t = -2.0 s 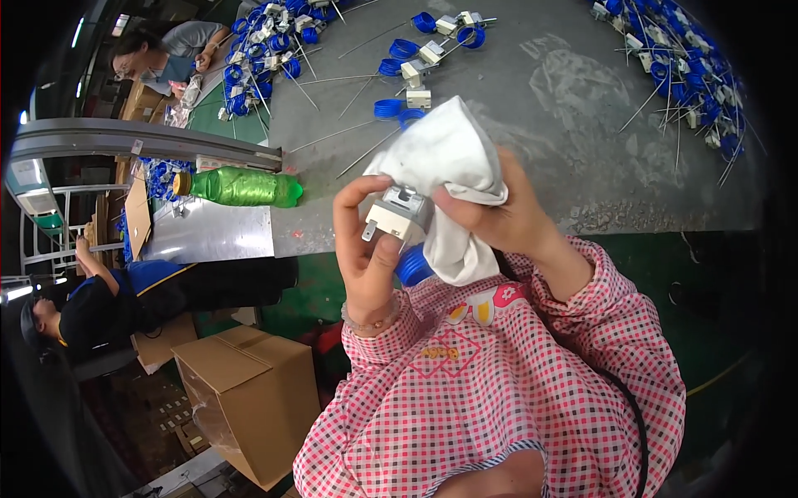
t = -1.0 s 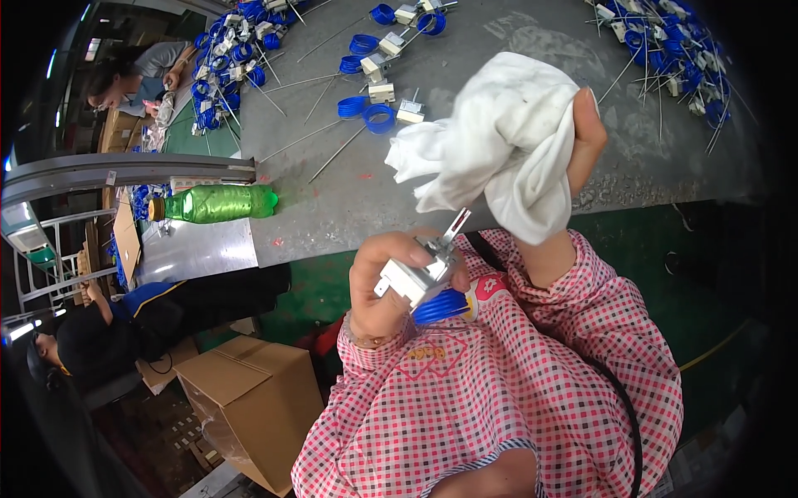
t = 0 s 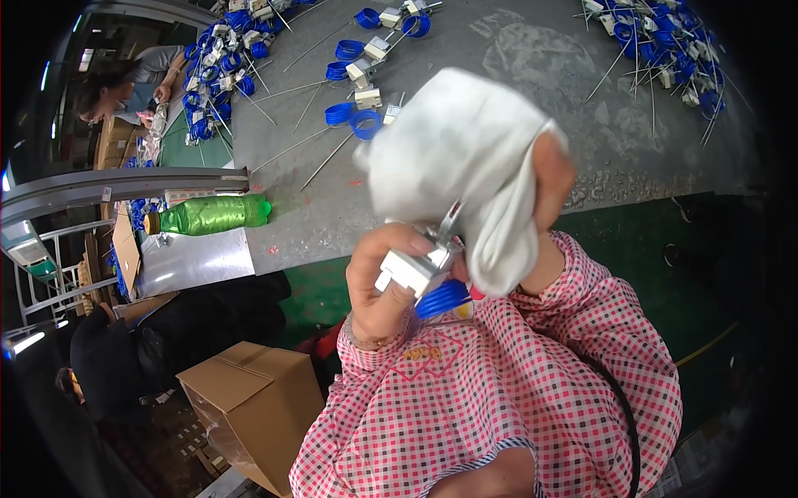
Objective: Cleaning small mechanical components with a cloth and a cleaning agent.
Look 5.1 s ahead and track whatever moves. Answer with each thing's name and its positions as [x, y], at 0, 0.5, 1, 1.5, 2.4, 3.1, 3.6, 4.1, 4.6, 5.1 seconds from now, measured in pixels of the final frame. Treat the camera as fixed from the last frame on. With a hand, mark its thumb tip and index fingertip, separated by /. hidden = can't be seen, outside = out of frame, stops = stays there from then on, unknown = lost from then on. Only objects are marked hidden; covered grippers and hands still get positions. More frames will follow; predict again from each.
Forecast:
white cloth: [461, 162] [444, 194] [461, 151] [567, 90] [612, 110] [602, 93] [460, 124] [444, 160] [372, 193] [406, 138]
white thermostat with blue coil: [415, 268] [438, 273] [428, 268] [315, 111] [358, 80] stops
white thermostat with blue coil: hidden hidden hidden hidden hidden [532, 14] [406, 153] [334, 200] [331, 220] [316, 204]
left hand: [406, 294]/[414, 246] [434, 290]/[435, 250] [422, 287]/[432, 247] [330, 126]/[308, 88] outside [540, 49]/[528, 10] [449, 167]/[418, 154] [370, 220]/[313, 214] [354, 230]/[297, 206] [317, 230]/[282, 193]
right hand: [535, 131]/[461, 107] [494, 164]/[450, 174] [520, 147]/[474, 127] [625, 74]/[595, 45] [663, 139]/[640, 97] [644, 99]/[606, 59] [479, 170]/[455, 115] [442, 161]/[443, 118] [367, 248]/[364, 187] [431, 149]/[431, 100]

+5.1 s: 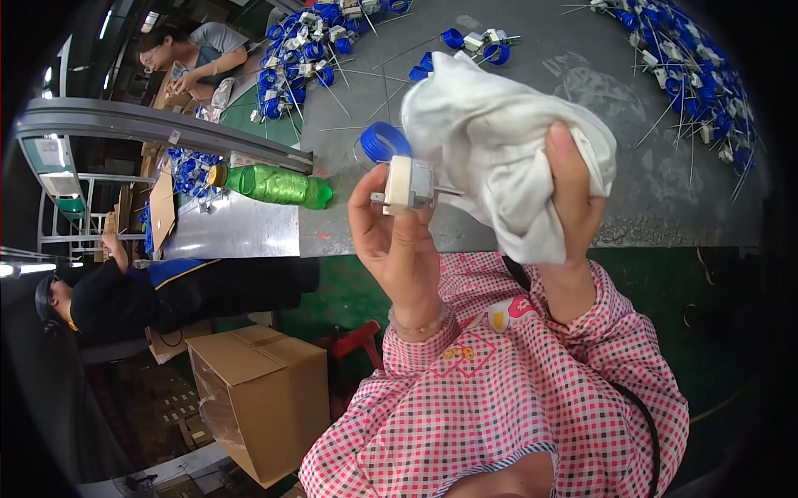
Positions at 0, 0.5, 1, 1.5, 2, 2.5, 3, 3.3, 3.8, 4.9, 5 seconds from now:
white cloth: [505, 143] [437, 181] [455, 165] [481, 168] [453, 186] [481, 155] [496, 159] [445, 205] [549, 129] [576, 134] [536, 138]
white thermostat with blue coil: [409, 186] [409, 188] [409, 190] [402, 178] [402, 196] [411, 183] [395, 185] [386, 187] [372, 190] [368, 183] [383, 182]
left hand: [408, 207]/[376, 170] [413, 203]/[381, 175] [418, 207]/[388, 173] [409, 201]/[384, 174] [419, 207]/[385, 174] [413, 207]/[388, 169] [390, 204]/[373, 170] [387, 206]/[368, 174] [373, 205]/[358, 172] [351, 200]/[368, 161] [363, 201]/[381, 159]
right hand: [526, 156]/[527, 118] [430, 239]/[436, 199] [446, 195]/[447, 162] [488, 203]/[494, 163] [443, 230]/[443, 188] [468, 194]/[474, 158] [482, 180]/[497, 154] [462, 230]/[462, 199] [602, 123]/[591, 106] [610, 122]/[600, 108] [566, 129]/[557, 116]

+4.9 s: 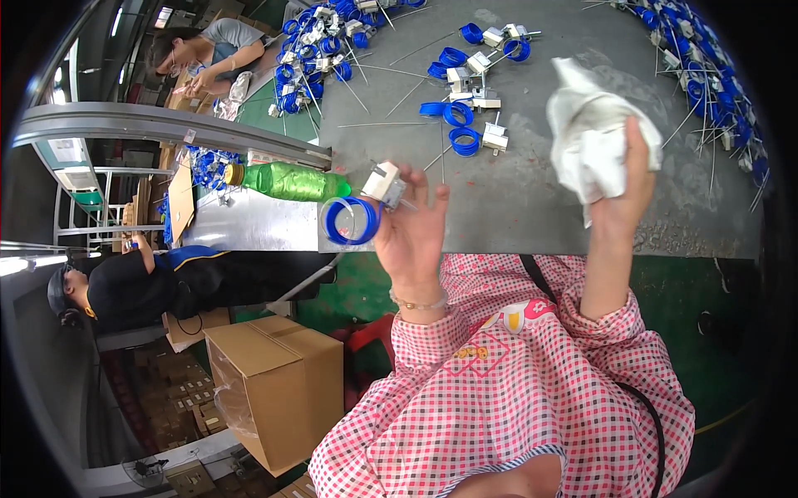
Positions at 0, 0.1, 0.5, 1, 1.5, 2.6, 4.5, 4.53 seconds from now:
white cloth: [596, 137] [555, 141] [466, 178] [495, 166] [470, 180] [510, 166] [519, 164] [517, 167]
white thermostat with blue coil: [384, 184] [399, 183] [418, 197] [425, 185] [423, 190] [423, 181] [387, 184] [387, 186]
left hand: [367, 201]/[385, 161] [379, 202]/[397, 160] [427, 209]/[419, 175] [404, 212]/[427, 163] [428, 209]/[439, 180] [409, 204]/[422, 157] [377, 206]/[380, 157] [377, 207]/[378, 159]
right hand: [631, 126]/[621, 111] [585, 133]/[577, 118] [464, 222]/[464, 191] [515, 177]/[513, 150] [464, 225]/[465, 191] [519, 185]/[516, 160] [549, 163]/[536, 139] [547, 165]/[535, 141]

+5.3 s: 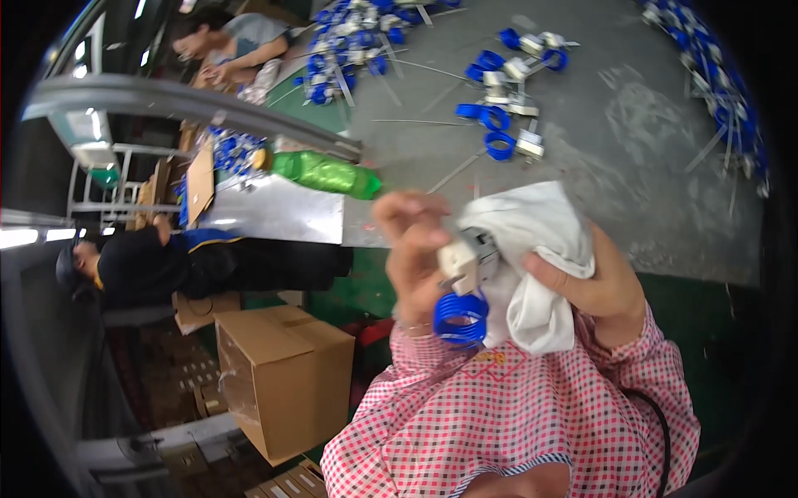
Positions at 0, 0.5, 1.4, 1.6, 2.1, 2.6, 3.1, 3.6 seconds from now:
white cloth: [530, 249] [540, 227] [577, 206] [576, 207] [530, 257] [530, 256] [534, 244] [540, 245]
white thermostat with blue coil: [468, 259] [476, 244] [326, 261] [368, 285] [442, 294] [446, 284] [446, 270] [459, 269]
left hand: [470, 273]/[443, 240] [480, 269]/[454, 211] [346, 275]/[327, 238] [346, 283]/[342, 259] [455, 294]/[430, 266] [456, 279]/[438, 254] [461, 287]/[430, 234] [472, 270]/[449, 234]
right hand: [528, 267]/[514, 232] [523, 255]/[526, 198] [586, 223]/[623, 175] [571, 232]/[603, 166] [524, 305]/[509, 264] [532, 309]/[510, 272] [533, 284]/[520, 252] [541, 285]/[522, 249]

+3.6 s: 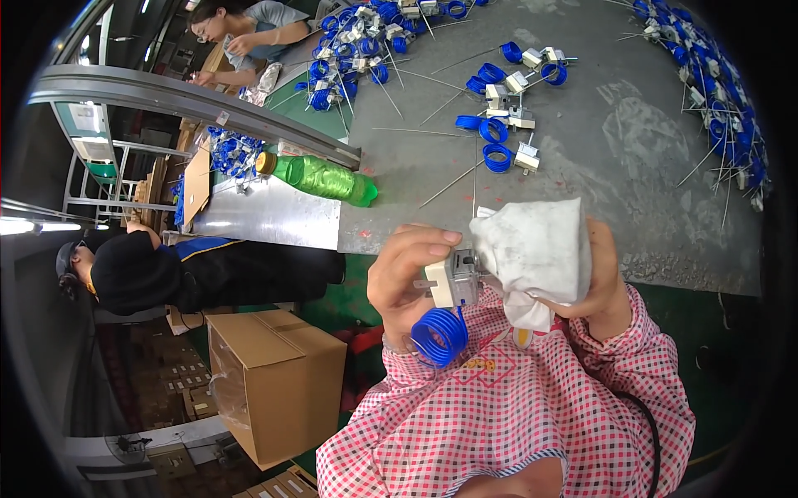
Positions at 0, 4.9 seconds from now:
left hand: [465, 280]/[443, 245] [437, 302]/[448, 264]

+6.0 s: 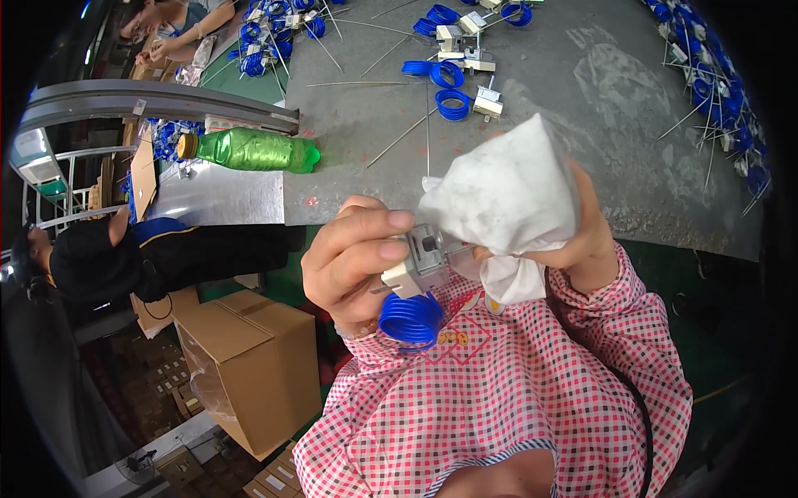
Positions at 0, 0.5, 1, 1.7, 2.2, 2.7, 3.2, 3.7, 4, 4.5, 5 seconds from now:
white cloth: [505, 202] [554, 163] [620, 132] [625, 120] [644, 161] [746, 189] [669, 63] [619, 156] [636, 147] [613, 121] [649, 130]
white thermostat with blue coil: [416, 261] [380, 218] [444, 51] [492, 70] stops
left hand: [405, 275]/[395, 240] [392, 210]/[346, 173] [437, 71]/[435, 37] [547, 147]/[545, 111] [565, 117]/[599, 56] unknown
right hand: [500, 254]/[486, 178] [564, 160]/[556, 118] [681, 159]/[667, 110] [697, 137]/[678, 94] [749, 157]/[737, 135] unknown

